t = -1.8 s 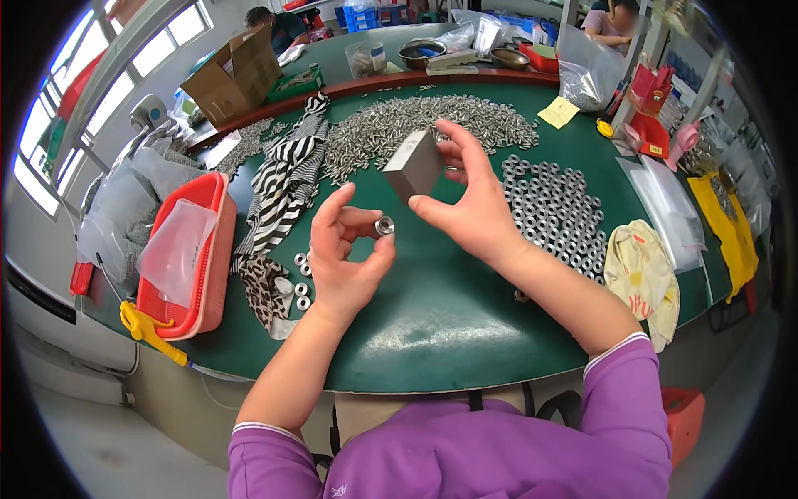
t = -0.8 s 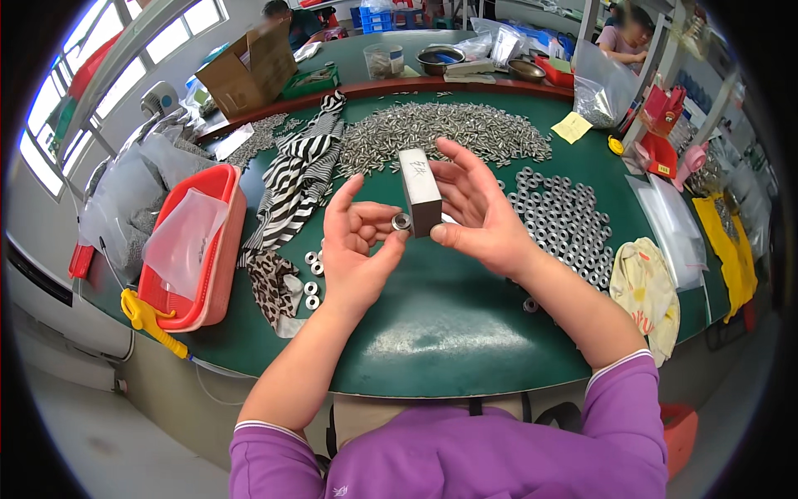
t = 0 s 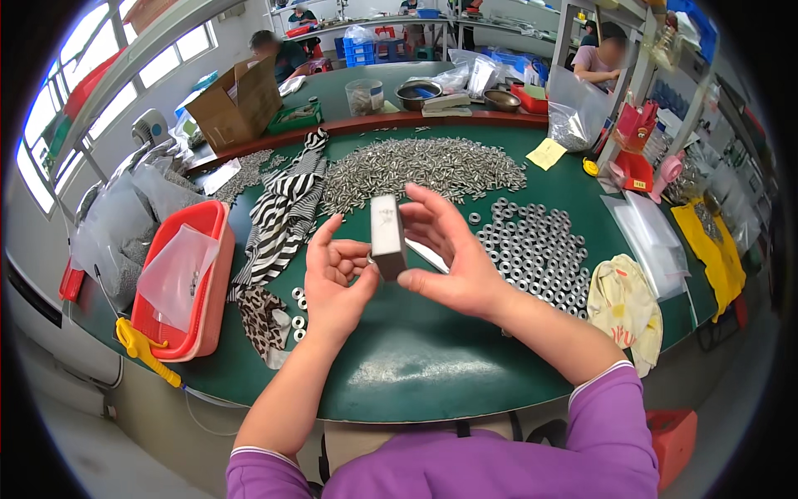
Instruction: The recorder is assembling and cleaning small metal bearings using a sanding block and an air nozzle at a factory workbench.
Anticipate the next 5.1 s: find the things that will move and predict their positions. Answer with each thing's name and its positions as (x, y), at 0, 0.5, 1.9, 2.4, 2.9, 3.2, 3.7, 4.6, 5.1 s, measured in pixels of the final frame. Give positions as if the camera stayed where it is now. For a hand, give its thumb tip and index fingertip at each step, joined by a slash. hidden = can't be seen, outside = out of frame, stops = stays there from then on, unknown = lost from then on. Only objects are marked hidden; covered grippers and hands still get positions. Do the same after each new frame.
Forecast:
small metal bearing ring: (373, 258) (380, 256) (382, 254) (371, 253) (377, 256) (381, 258) (286, 228) (168, 405) (163, 435)
gray sanding block: (388, 236) (400, 233) (405, 231) (388, 255) (386, 260) (417, 215) (394, 306) (379, 322) (379, 322)
yellow air nozzle gun: (142, 348) (142, 348) (142, 348) (142, 348) (142, 348) (142, 348) (142, 348) (142, 348) (156, 334)
left hand: (375, 267)/(337, 218) (378, 267)/(340, 216) (380, 265)/(345, 215) (375, 265)/(342, 214) (379, 267)/(346, 216) (376, 265)/(348, 217) (271, 240)/(273, 218) (162, 412)/(161, 398) (161, 443)/(157, 430)
right hand: (405, 279)/(412, 188) (414, 273)/(415, 183) (420, 271)/(420, 177) (412, 291)/(405, 196) (411, 294)/(401, 204) (425, 247)/(437, 174) (405, 332)/(389, 264) (209, 403)/(166, 367) (150, 345)/(162, 321)

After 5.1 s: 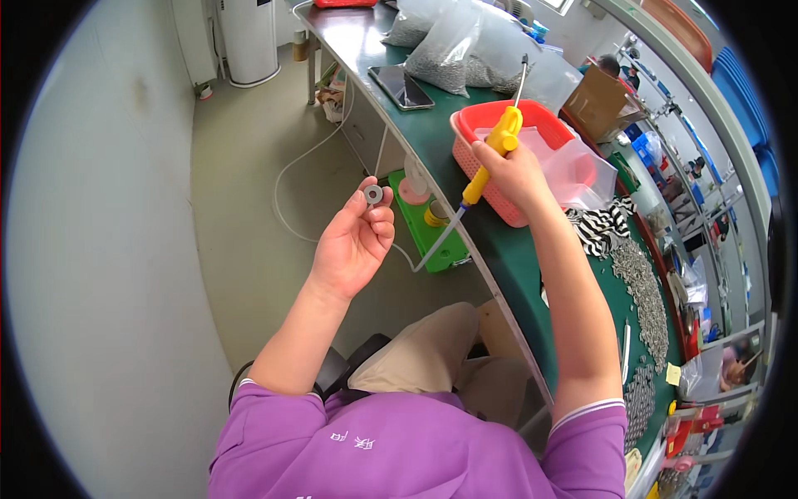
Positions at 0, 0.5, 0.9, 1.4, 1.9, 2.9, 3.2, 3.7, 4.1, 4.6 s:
small metal bearing ring: (373, 193) (374, 211) (429, 241) (475, 258) (486, 258) (489, 256) (485, 254) (488, 255) (497, 258) (564, 282)
white utility knife: (626, 352) (626, 352) (626, 352) (626, 352) (626, 352) (626, 352) (626, 352) (626, 352) (626, 352) (651, 316)
left hand: (356, 193)/(371, 182) (352, 205)/(372, 197) (436, 255)/(436, 219) (480, 272)/(477, 229) (492, 268)/(466, 194) (487, 262)/(486, 227) (485, 264)/(482, 211) (484, 262)/(489, 219) (493, 263)/(498, 246) (563, 289)/(565, 270)
right hand: (476, 146)/(490, 148) (477, 155)/(489, 149) (544, 334)/(573, 266) (522, 394)/(538, 346) (493, 412)/(491, 376) (488, 413)/(487, 379) unknown

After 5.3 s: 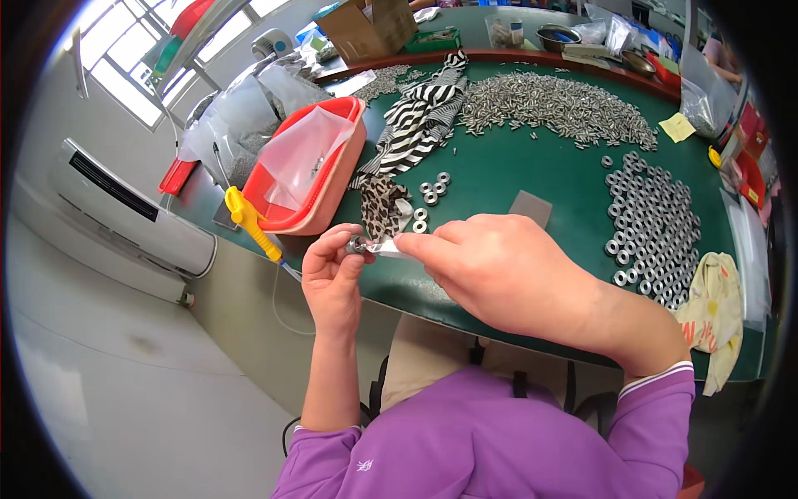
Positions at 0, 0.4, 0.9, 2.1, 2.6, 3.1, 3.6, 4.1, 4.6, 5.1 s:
small metal bearing ring: (355, 245) (360, 244) (369, 239) (367, 242) (360, 240) (369, 243) (365, 243) (369, 243) (374, 243) (364, 239)
white utility knife: (394, 248) (394, 245) (399, 241) (406, 249) (388, 244) (414, 246) (413, 239) (396, 244) (399, 247) (402, 249)
left hand: (356, 257)/(342, 232) (353, 253)/(339, 219) (367, 244)/(329, 202) (365, 245)/(325, 206) (358, 243)/(327, 208) (364, 241)/(338, 205) (347, 238)/(360, 225) (360, 247)/(366, 227) (370, 248)/(370, 228) (357, 243)/(359, 225)
right hand: (445, 267)/(420, 244) (451, 275)/(406, 244) (446, 273)/(413, 240) (429, 261)/(410, 241) (439, 272)/(425, 258) (445, 273)/(414, 253) (443, 264)/(434, 257) (447, 265)/(432, 257) (445, 270)/(414, 246) (432, 260)/(411, 241)

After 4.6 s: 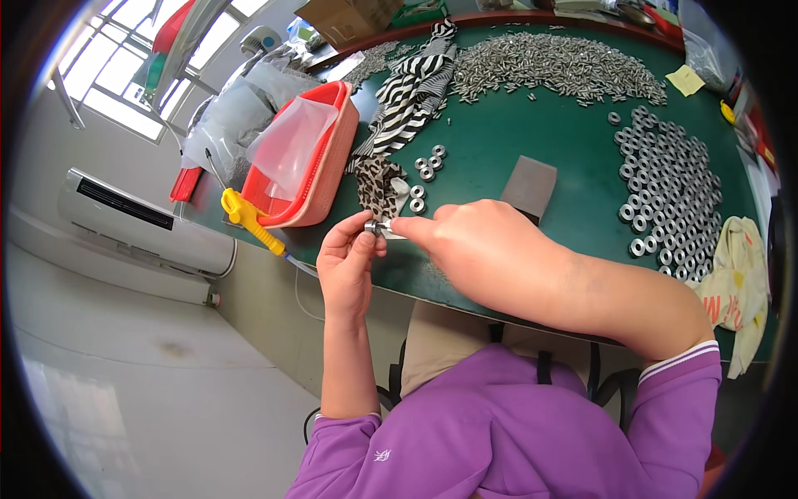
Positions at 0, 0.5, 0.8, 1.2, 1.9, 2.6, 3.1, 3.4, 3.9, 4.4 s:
left hand: (367, 233)/(366, 212) (353, 229)/(355, 210) (348, 230)/(352, 212) (355, 233)/(359, 215) (358, 229)/(367, 216) (345, 226)/(366, 216) (350, 227)/(361, 214) stops
right hand: (442, 249)/(407, 227) (426, 240)/(403, 222) (429, 245)/(410, 234) (435, 252)/(404, 241) (436, 256)/(409, 246) (441, 245)/(411, 231) (441, 256)/(408, 245) (435, 244)/(405, 235) (436, 257)/(408, 244) (436, 256)/(409, 241)

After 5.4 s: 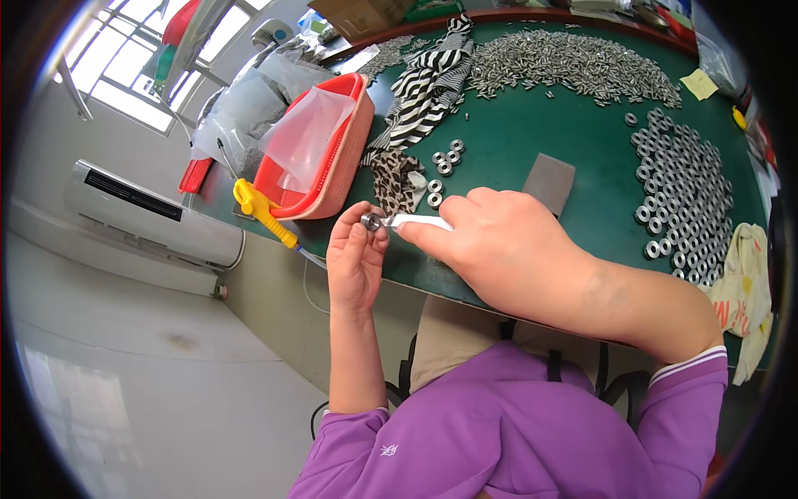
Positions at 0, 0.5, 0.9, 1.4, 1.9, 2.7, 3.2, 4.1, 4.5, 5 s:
white utility knife: (419, 221) (411, 226) (420, 227) (419, 214) (400, 228) (401, 226) (419, 226) (414, 228) (421, 229) (412, 230)
left hand: (357, 223)/(363, 205) (374, 237)/(363, 217) (377, 235)/(369, 217) (368, 227)/(366, 204) (378, 238)/(348, 198) (374, 240)/(361, 220) (376, 236)/(367, 219) (374, 236)/(371, 220) (371, 231)/(379, 218) (358, 228)/(367, 218)
right hand: (456, 246)/(421, 227) (448, 251)/(415, 235) (455, 251)/(422, 233) (461, 234)/(423, 224) (446, 242)/(426, 238) (444, 247)/(420, 237) (455, 248)/(424, 238) (456, 254)/(445, 247) (455, 251)/(428, 239) (455, 254)/(442, 247)

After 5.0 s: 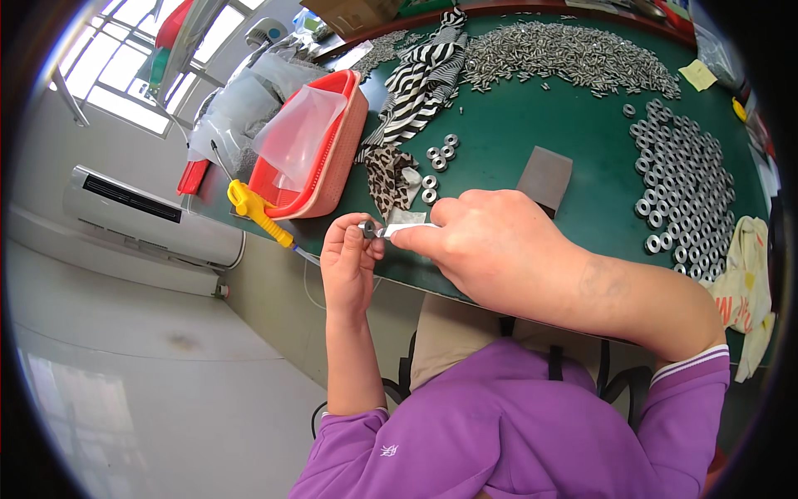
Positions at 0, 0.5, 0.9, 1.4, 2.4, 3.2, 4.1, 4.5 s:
small metal bearing ring: (368, 230) (373, 229) (373, 230) (369, 229) (384, 225) (378, 217) (339, 225) (265, 354)
white utility knife: (405, 227) (406, 226) (408, 227) (406, 228) (418, 221) (411, 213) (503, 88) (550, 121)
left hand: (352, 226)/(361, 215) (355, 228)/(361, 219) (357, 228)/(360, 220) (356, 229)/(357, 219) (371, 207)/(383, 212) (363, 205)/(374, 204) (319, 228)/(330, 211) (272, 372)/(248, 357)
right hand: (449, 251)/(436, 244) (446, 250)/(424, 240) (446, 250)/(426, 241) (442, 252)/(417, 240) (446, 243)/(428, 230) (450, 233)/(422, 222) (539, 113)/(507, 95) (574, 104)/(543, 80)

